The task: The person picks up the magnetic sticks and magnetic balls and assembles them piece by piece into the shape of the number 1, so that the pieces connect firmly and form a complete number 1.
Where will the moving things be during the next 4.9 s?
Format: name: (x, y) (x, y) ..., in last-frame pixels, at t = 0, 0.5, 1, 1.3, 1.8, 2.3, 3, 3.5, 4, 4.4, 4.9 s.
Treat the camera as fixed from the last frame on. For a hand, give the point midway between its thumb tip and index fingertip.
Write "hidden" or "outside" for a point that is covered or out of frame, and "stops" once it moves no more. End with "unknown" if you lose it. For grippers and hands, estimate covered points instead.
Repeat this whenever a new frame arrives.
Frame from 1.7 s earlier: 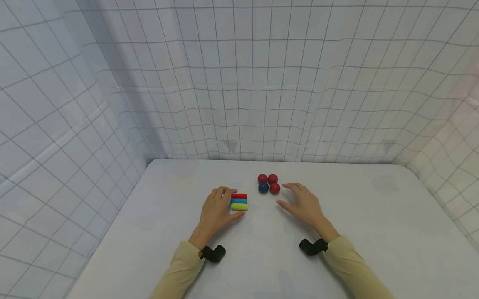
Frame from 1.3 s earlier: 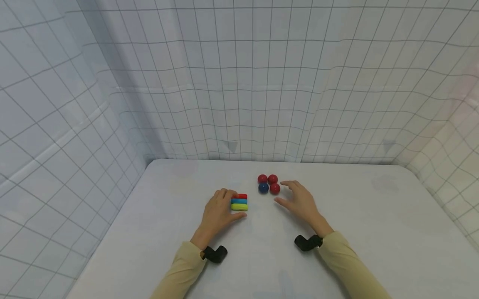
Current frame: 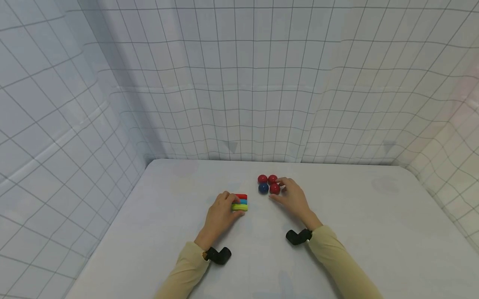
yellow-green magnetic stick: (239, 208) (240, 209) (241, 210) (242, 210) (243, 210) (247, 210) (249, 210) (251, 210) (255, 210) (256, 210) (259, 209)
left hand: (234, 208) (234, 209) (235, 210) (236, 211) (236, 210) (240, 211) (244, 212) (245, 212) (249, 212) (251, 211) (253, 211)

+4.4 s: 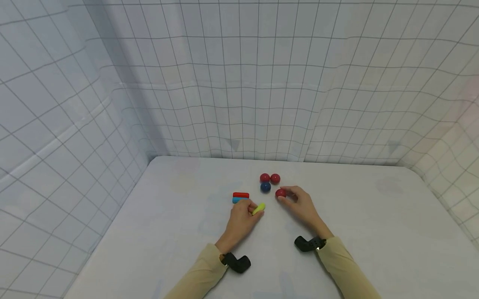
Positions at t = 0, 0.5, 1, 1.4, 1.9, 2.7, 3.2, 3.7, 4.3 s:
yellow-green magnetic stick: (258, 209) (261, 208) (262, 207) (263, 207) (264, 206) (267, 206) stops
left hand: (252, 210) (255, 210) (256, 209) (257, 209) (258, 209) (261, 208) stops

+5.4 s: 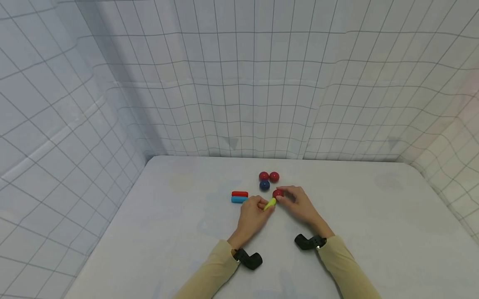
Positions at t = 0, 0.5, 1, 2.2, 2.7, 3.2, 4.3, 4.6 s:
left hand: (263, 206) (266, 206) (267, 206) (261, 196) (261, 184) stops

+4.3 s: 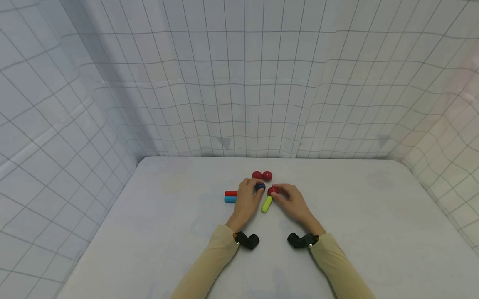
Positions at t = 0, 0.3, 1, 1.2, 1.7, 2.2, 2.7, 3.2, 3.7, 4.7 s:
dark blue magnetic ball: (260, 187) (260, 188) (260, 190) (259, 190) (258, 194) (256, 200) (255, 203) (254, 207) (254, 209) (255, 211)
left hand: (255, 186) (256, 186) (256, 189) (255, 189) (253, 193) (252, 198) (251, 202) (251, 207) (249, 209) (250, 212)

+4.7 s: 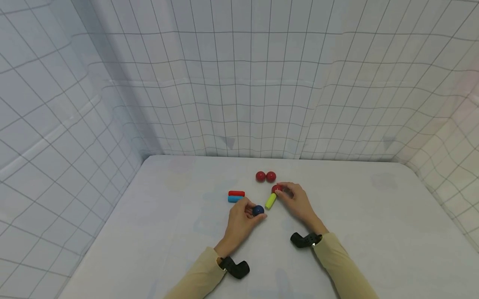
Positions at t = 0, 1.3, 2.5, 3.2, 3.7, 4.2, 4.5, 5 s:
dark blue magnetic ball: (258, 211) (262, 211) (262, 210) (263, 210) (265, 211) (268, 211) stops
left hand: (253, 211) (257, 212) (258, 211) (259, 211) (260, 212) stops

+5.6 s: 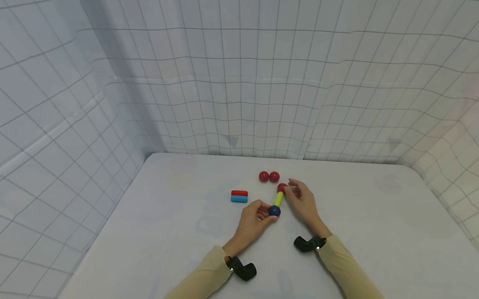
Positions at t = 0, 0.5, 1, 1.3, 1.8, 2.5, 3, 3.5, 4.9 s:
left hand: (266, 213) (267, 213) (267, 211) (268, 211) (269, 212) (269, 211) (270, 211) (269, 212) (241, 198)
right hand: (279, 184) (281, 194) (277, 203) (276, 204) (274, 207) stops

